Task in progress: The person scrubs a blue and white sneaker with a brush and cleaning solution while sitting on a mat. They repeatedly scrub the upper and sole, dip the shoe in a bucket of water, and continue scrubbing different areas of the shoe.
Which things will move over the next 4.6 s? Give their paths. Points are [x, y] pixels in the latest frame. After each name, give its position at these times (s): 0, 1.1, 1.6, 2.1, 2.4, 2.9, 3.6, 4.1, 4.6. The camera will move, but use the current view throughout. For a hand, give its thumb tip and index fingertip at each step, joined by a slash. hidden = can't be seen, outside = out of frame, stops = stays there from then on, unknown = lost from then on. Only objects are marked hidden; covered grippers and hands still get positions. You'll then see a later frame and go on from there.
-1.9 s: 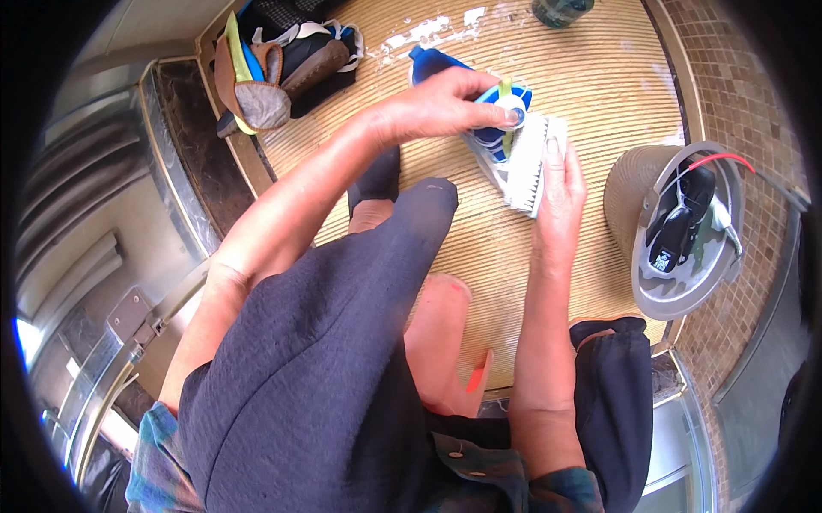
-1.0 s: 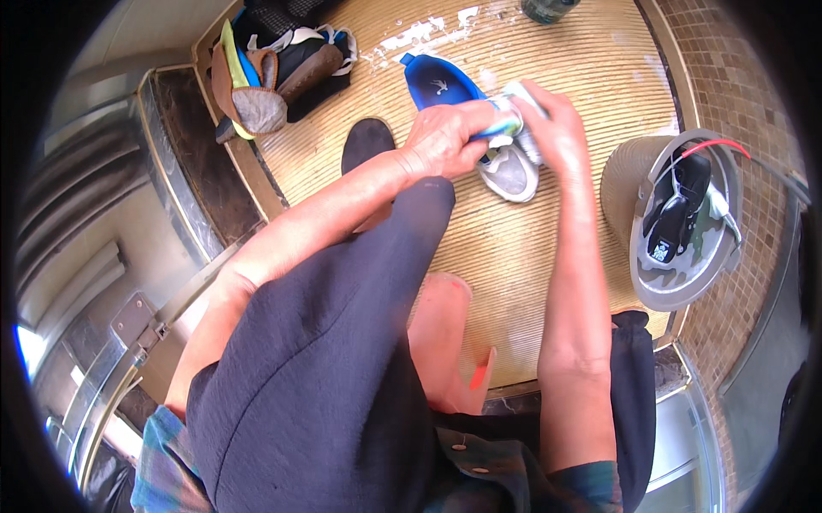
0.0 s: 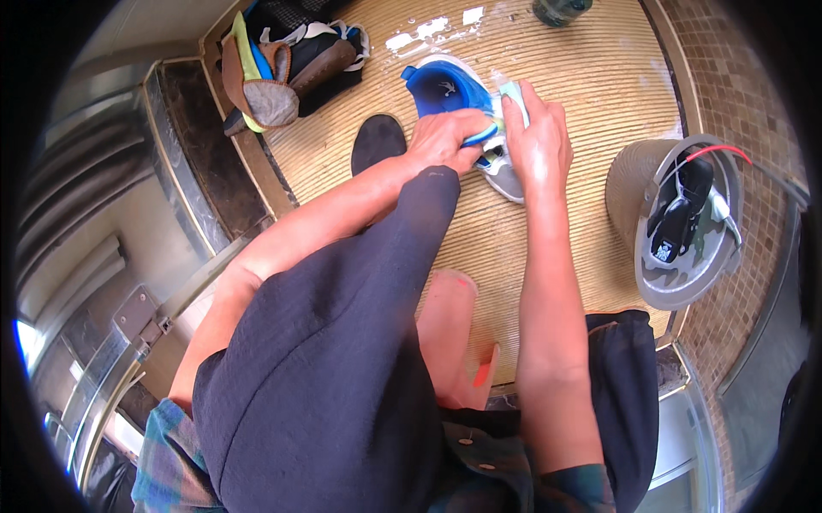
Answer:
light blue scrub brush: [512, 115] [543, 141] [550, 137] [550, 118] [532, 101] [514, 88] [519, 72] [530, 136] [530, 131]
left hand: [476, 149]/[495, 134] [503, 149]/[519, 118] [507, 148]/[520, 110] [508, 137]/[516, 117] [504, 148]/[518, 123] [503, 140]/[506, 133] [499, 136]/[512, 126] [499, 123]/[513, 127] [502, 123]/[511, 125]
right hand: [505, 100]/[523, 83] [560, 120]/[570, 106] [556, 132]/[589, 107] [541, 112]/[575, 85] [524, 94]/[550, 69] [503, 79]/[539, 50] [506, 62]/[538, 39] [523, 142]/[528, 103] [520, 134]/[533, 91]

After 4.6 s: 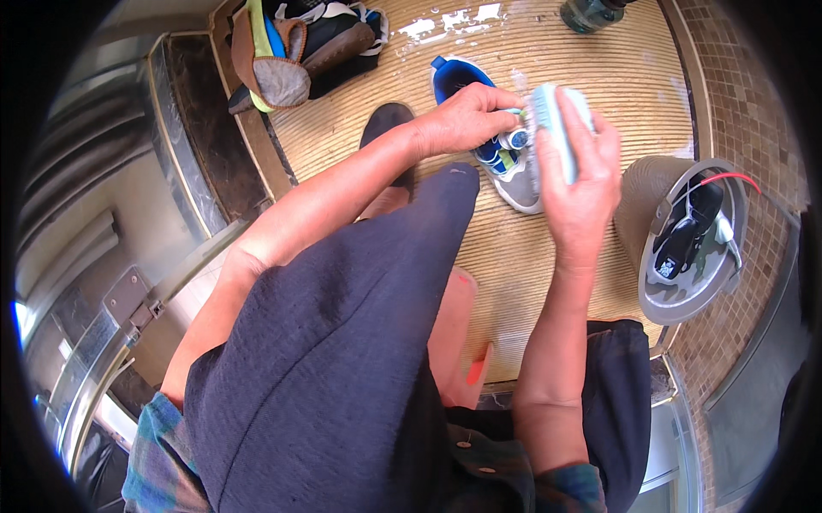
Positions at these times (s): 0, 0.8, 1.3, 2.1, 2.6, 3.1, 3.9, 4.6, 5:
light blue scrub brush: [555, 135] [537, 107] [539, 106] [570, 112] [558, 105] [545, 118] [561, 148] [585, 155] [547, 111]
left hand: [523, 122]/[531, 125] [513, 136]/[526, 137] [513, 131]/[522, 132] [508, 124]/[528, 119] [508, 126]/[527, 119] [511, 127]/[527, 117] [529, 144]/[496, 103] [521, 148]/[503, 135] [508, 153]/[497, 138]
right hand: [544, 136]/[563, 95] [537, 93]/[552, 72] [531, 100]/[548, 77] [563, 102]/[585, 78] [553, 95]/[572, 72] [547, 113]/[559, 88] [570, 145]/[585, 124] [593, 155]/[618, 134] [547, 96]/[562, 80]

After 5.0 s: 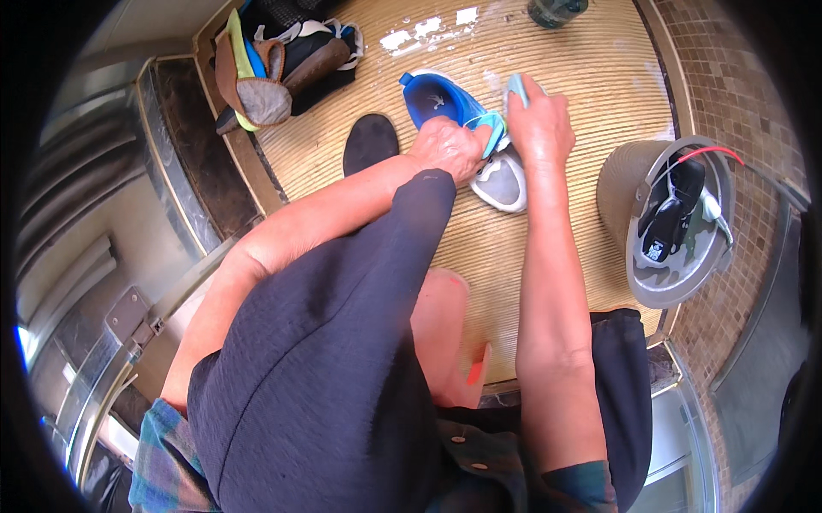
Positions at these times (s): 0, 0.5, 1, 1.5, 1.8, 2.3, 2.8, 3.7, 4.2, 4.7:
light blue scrub brush: [518, 109] [503, 114] [511, 121] [510, 123] [515, 167] [529, 134] [530, 136] [533, 149] [556, 135] [535, 121]
right hand: [516, 94]/[530, 77] [502, 103]/[517, 84] [503, 111]/[522, 92] [491, 120]/[516, 92] [506, 169]/[536, 144] [523, 126]/[545, 105] [515, 130]/[537, 107] [528, 141]/[562, 124] [552, 120]/[586, 112] [526, 113]/[551, 95]

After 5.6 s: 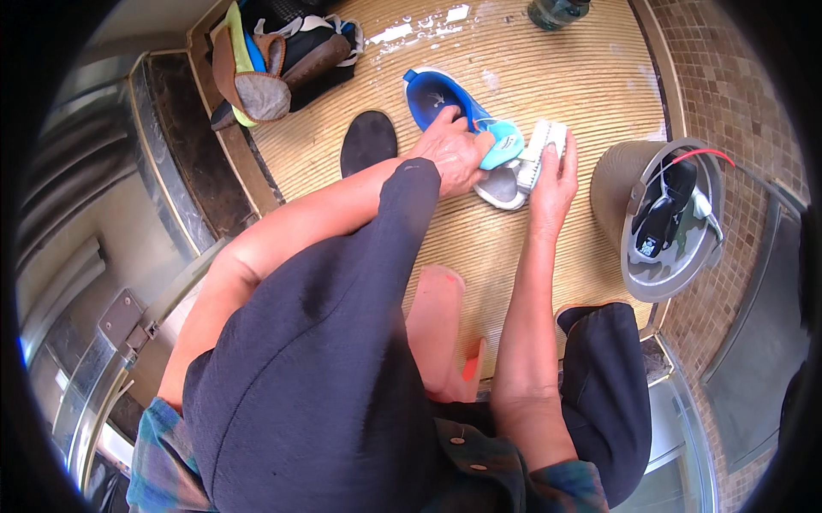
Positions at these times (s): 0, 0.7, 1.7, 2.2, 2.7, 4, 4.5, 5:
light blue scrub brush: [542, 155] [533, 159] [522, 146] [534, 126] [527, 164] [526, 134] [539, 133] [543, 147]
left hand: [486, 169]/[482, 146] [503, 162]/[485, 150] [489, 173]/[481, 144] [498, 152]/[490, 141] [498, 158]/[484, 147] [496, 154]/[475, 145] [495, 158]/[476, 145] [502, 154]/[490, 138]
right hand: [549, 147]/[565, 132] [541, 154]/[561, 134] [526, 139]/[550, 118] [538, 121]/[564, 94] [523, 159]/[548, 135] [524, 131]/[543, 105] [526, 129]/[545, 105] [537, 138]/[553, 120]

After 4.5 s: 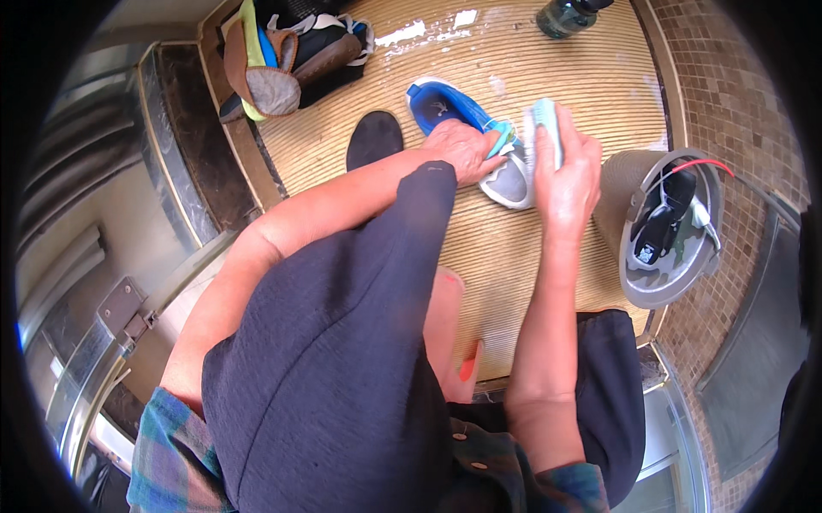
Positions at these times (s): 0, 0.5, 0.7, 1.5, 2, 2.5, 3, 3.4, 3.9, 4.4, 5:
blue and white sneaker: [475, 141] [479, 138] [476, 134] [485, 135] [482, 141] [467, 147] [451, 77] [427, 115] [450, 121] [443, 125] [449, 144]
light blue scrub brush: [543, 139] [546, 153] [540, 202] [688, 340] hidden [664, 85] [627, 65] [517, 117] [506, 134] [492, 119] [486, 111]
left hand: [499, 161]/[480, 149] [506, 158]/[495, 142] [508, 156]/[496, 141] [513, 157]/[499, 141] [488, 179]/[496, 150] [468, 159]/[482, 147] [459, 30]/[454, 33] [415, 78]/[414, 83] [474, 169]/[457, 135] [459, 137]/[455, 108] [463, 178]/[471, 154]
right hand: [531, 134]/[551, 111] [541, 143]/[557, 126] [544, 192]/[563, 174] [705, 349]/[735, 307] unknown

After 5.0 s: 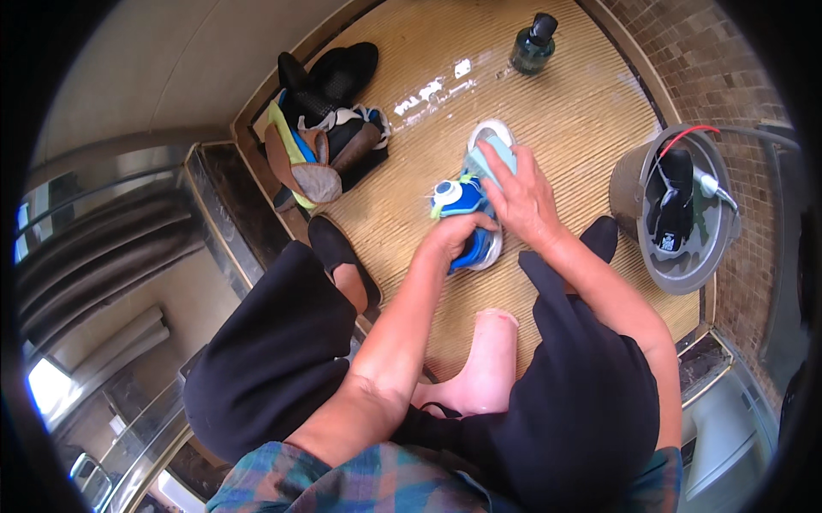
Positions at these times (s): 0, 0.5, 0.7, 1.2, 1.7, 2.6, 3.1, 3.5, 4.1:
blue and white sneaker: [475, 199] [478, 203] [481, 203] [483, 183] [481, 189] [484, 195] stops
light blue scrub brush: [493, 163] [513, 135] [497, 147] [539, 143] [553, 160] [545, 156] [530, 137] [523, 138] [532, 140]
left hand: [493, 226]/[496, 202] [489, 226]/[495, 203] [495, 229]/[499, 193] [494, 215]/[495, 185] [483, 225]/[484, 205] [455, 165]/[496, 163] [454, 160]/[499, 159] stops
right hand: [490, 179]/[483, 142] [506, 153]/[510, 116] [491, 170]/[483, 136] [538, 141]/[555, 109] [553, 156]/[569, 133] [533, 171]/[548, 136] [525, 158]/[520, 122] [523, 161]/[512, 126] [523, 159]/[518, 124]

